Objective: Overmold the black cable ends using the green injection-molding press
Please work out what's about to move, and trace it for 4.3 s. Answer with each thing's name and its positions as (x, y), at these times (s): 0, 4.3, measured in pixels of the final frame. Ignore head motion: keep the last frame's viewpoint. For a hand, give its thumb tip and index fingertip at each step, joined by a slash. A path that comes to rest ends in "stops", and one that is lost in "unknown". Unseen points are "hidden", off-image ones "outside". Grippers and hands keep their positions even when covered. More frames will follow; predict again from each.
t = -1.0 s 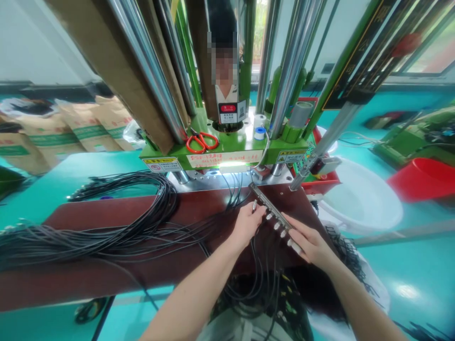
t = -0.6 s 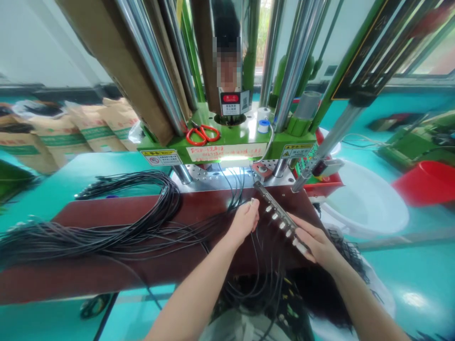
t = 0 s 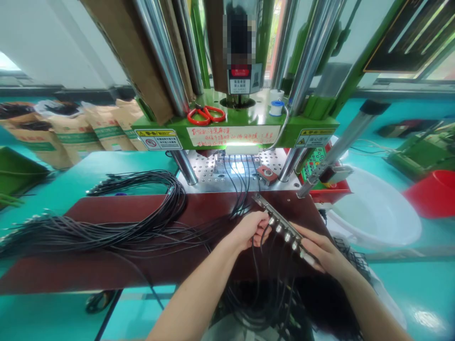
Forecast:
metal connector jig bar: (283, 225) (281, 216)
metal connector jig bar: (240, 157) (265, 172)
small bunch of black cables: (274, 273) (257, 241)
small bunch of black cables: (242, 188) (253, 192)
left hand: (270, 221)/(259, 224) (256, 176)/(265, 179)
right hand: (300, 238)/(288, 225) (264, 143)/(261, 145)

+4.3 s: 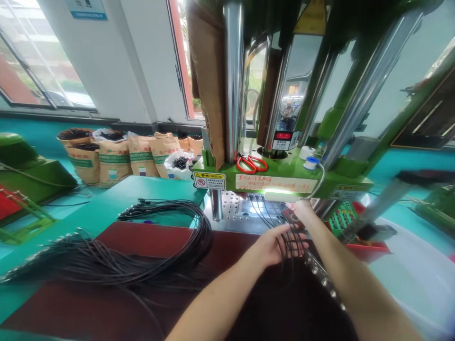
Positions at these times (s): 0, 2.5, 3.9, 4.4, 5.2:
metal connector jig bar: (321, 277) (337, 271) hidden hidden hidden
small bunch of black cables: (295, 308) (317, 332) (275, 229) (272, 232) (274, 233)
left hand: (288, 224)/(298, 228) outside/(307, 328) (267, 205)/(270, 208) (250, 205)/(250, 200) (258, 204)/(256, 200)
right hand: (289, 187)/(285, 188) (378, 285)/(368, 280) unknown

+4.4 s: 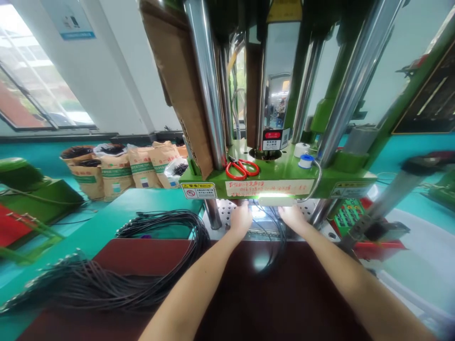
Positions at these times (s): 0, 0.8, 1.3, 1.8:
left hand: (249, 210)/(249, 205) (257, 208)/(254, 203) (262, 207)/(261, 204) (263, 206)/(263, 206)
right hand: (281, 207)/(279, 208) (274, 206)/(273, 205) (268, 206)/(267, 204) (266, 205)/(266, 206)

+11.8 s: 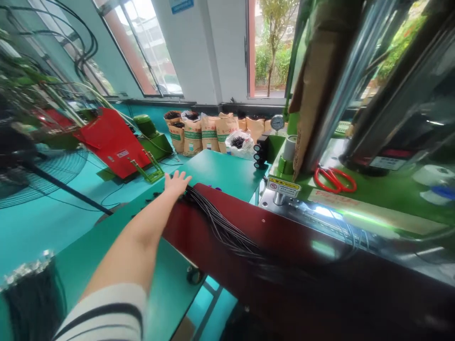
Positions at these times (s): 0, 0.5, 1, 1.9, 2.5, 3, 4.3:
large bundle of black cables: (238, 244) (291, 277) (302, 301) stops
left hand: (186, 183)/(193, 177) (287, 334)/(295, 312) outside/(298, 323) outside unknown

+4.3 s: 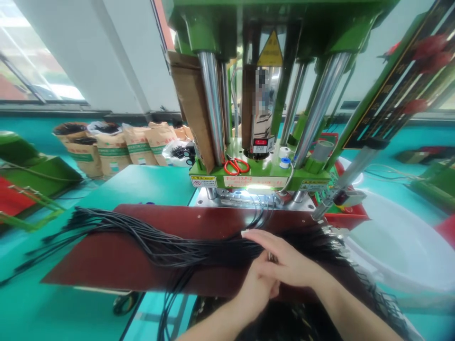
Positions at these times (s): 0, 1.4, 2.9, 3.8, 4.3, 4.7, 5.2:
metal connector jig bar: hidden (301, 232) (300, 238) (296, 239) (292, 240) stops
small bunch of black cables: (267, 275) (264, 265) (282, 278) (279, 288) (277, 288) stops
left hand: (284, 259)/(282, 264) (285, 251)/(278, 254) (307, 260)/(301, 270) (296, 249)/(289, 254) (287, 238)/(283, 245) (289, 238)/(282, 245) (280, 233)/(278, 243)
right hand: (259, 266)/(244, 236) (315, 256)/(311, 250) (320, 268)/(308, 253) (317, 266)/(306, 254) (313, 268)/(304, 255) stops

